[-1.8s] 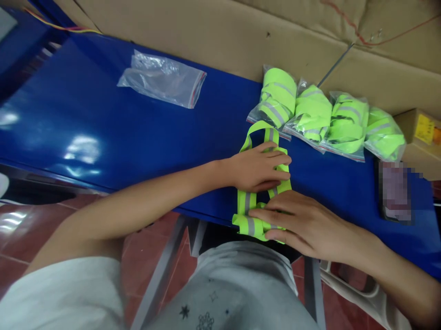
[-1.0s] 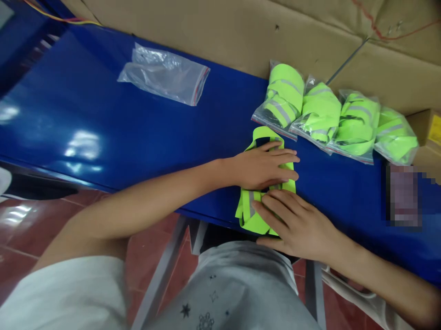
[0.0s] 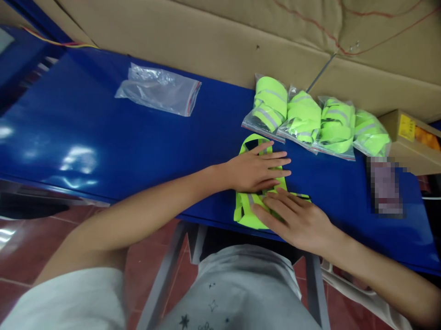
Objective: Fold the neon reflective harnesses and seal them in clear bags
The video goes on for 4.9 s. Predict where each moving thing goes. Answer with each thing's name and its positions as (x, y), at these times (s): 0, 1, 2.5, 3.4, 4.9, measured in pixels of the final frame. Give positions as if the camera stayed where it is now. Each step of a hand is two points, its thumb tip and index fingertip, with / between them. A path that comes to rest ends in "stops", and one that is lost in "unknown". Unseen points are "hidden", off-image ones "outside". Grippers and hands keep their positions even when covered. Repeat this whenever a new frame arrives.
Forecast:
neon reflective harness: (262, 188) (260, 208) (256, 197) (257, 188) (274, 175)
left hand: (277, 183)/(290, 174) (273, 193)/(286, 184) (274, 177)/(272, 179) (272, 153)/(282, 160) (271, 186)/(286, 151)
right hand: (270, 213)/(255, 209) (255, 218)/(249, 196) (261, 205)/(255, 198) (255, 181)/(258, 180) (262, 187)/(267, 174)

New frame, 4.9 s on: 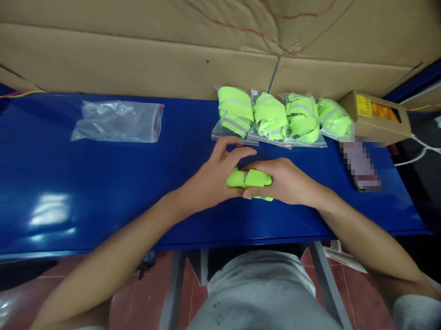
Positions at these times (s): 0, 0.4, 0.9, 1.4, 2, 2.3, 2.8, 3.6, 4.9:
neon reflective harness: (252, 182) (251, 191) (252, 165) (254, 165) (260, 164) (256, 187) (252, 218) (245, 188) (237, 188)
clear zip bag: (119, 122) (119, 122) (119, 122) (119, 122) (110, 117) (169, 130) (181, 172) (192, 162) (206, 174)
left hand: (251, 193)/(256, 157) (256, 212)/(267, 154) (250, 179)/(236, 140) (248, 167)/(241, 138) (148, 127)/(147, 126) (162, 145)/(162, 144) (198, 216)/(203, 214) (228, 223)/(222, 213) (253, 200)/(237, 181)
right hand: (242, 197)/(246, 182) (238, 192)/(251, 191) (251, 156)/(252, 161) (246, 177)/(244, 164) (252, 171)/(249, 158) (254, 201)/(244, 189) (245, 232)/(239, 224) (243, 204)/(235, 190) (236, 193)/(244, 189)

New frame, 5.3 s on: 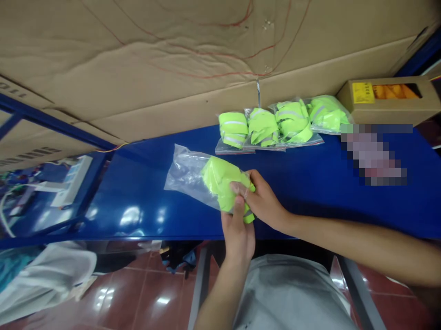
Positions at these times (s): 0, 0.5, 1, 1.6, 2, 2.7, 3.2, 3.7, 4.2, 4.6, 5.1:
neon reflective harness: (228, 186) (221, 181) (211, 175) (222, 181) (217, 176) (219, 178) (219, 182) (233, 198) (257, 210) stops
clear zip bag: (205, 179) (194, 176) (209, 172) (226, 183) (219, 176) (217, 180) (213, 186) (215, 207) (254, 197) (253, 196) (250, 196)
left hand: (237, 196)/(231, 183) (226, 186)/(220, 176) (234, 183)/(231, 173) (241, 192)/(243, 182) (229, 187)/(237, 186) (234, 196)/(242, 203) (233, 201)/(249, 206) (245, 194)/(246, 175) (262, 172)/(260, 178) (257, 173)/(257, 176) (264, 181)/(257, 176)
right hand: (231, 186)/(241, 186) (231, 183)/(239, 179) (236, 182)/(246, 170) (237, 178)/(241, 173) (239, 173)/(249, 183) (235, 173)/(246, 181) (240, 175)/(252, 183) (252, 188)/(266, 189) (259, 174)/(265, 181) stops

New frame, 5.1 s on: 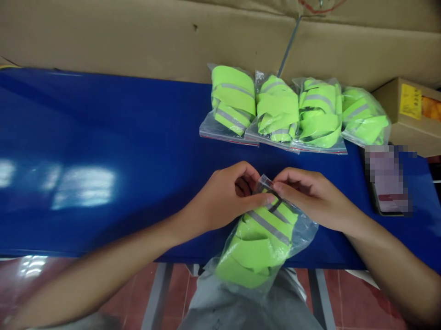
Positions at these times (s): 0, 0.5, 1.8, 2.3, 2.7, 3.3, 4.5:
neon reflective harness: (258, 241) (254, 233) (259, 238) (260, 248) (258, 245) (263, 234) (263, 234)
left hand: (276, 200)/(261, 186) (268, 188)/(262, 190) (272, 196)/(266, 196) (275, 201)/(268, 195) (275, 201)/(266, 205) (272, 187)/(266, 194) (270, 184)/(262, 186)
right hand: (273, 185)/(273, 195) (280, 204)/(276, 198) (276, 205)/(275, 202) (265, 210)/(277, 218) (271, 206)/(279, 215) (277, 193)/(274, 196) (277, 193)/(276, 199)

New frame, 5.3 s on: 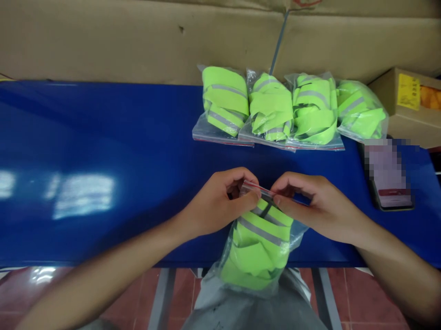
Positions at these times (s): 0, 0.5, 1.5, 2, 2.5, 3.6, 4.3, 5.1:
neon reflective harness: (258, 243) (261, 251) (251, 233) (249, 230) (245, 224) (247, 229) (253, 239) (260, 233)
clear zip bag: (260, 238) (262, 246) (253, 228) (250, 225) (246, 220) (248, 224) (254, 233) (261, 230)
left hand: (264, 194)/(259, 194) (263, 208)/(258, 206) (252, 189)/(249, 193) (248, 187)/(243, 191) (244, 180)/(237, 183) (253, 181)/(244, 185) (263, 192)/(256, 195) (268, 190)/(265, 184)
right hand: (274, 197)/(271, 203) (271, 205)/(269, 208) (285, 199)/(290, 200) (288, 201)/(294, 196) (290, 187)/(291, 190) (281, 192)/(284, 195) (276, 194)/(281, 201) (272, 186)/(274, 191)

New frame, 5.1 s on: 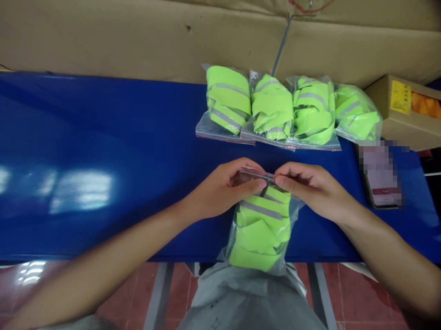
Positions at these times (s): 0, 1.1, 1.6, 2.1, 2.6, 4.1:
neon reflective harness: (260, 226) (292, 268) (296, 236) (242, 187) (277, 216) (163, 95)
clear zip bag: (262, 224) (295, 273) (305, 253) (242, 182) (281, 227) (166, 100)
left hand: (270, 185)/(266, 180) (286, 287)/(301, 269) (279, 297)/(286, 289) (222, 125)/(229, 133) (262, 208)/(288, 166) (163, 90)/(163, 105)
right hand: (273, 182)/(274, 188) (307, 150)/(292, 167) (290, 170)/(276, 185) (267, 213)/(248, 184) (296, 203)/(288, 203) (278, 189)/(268, 182)

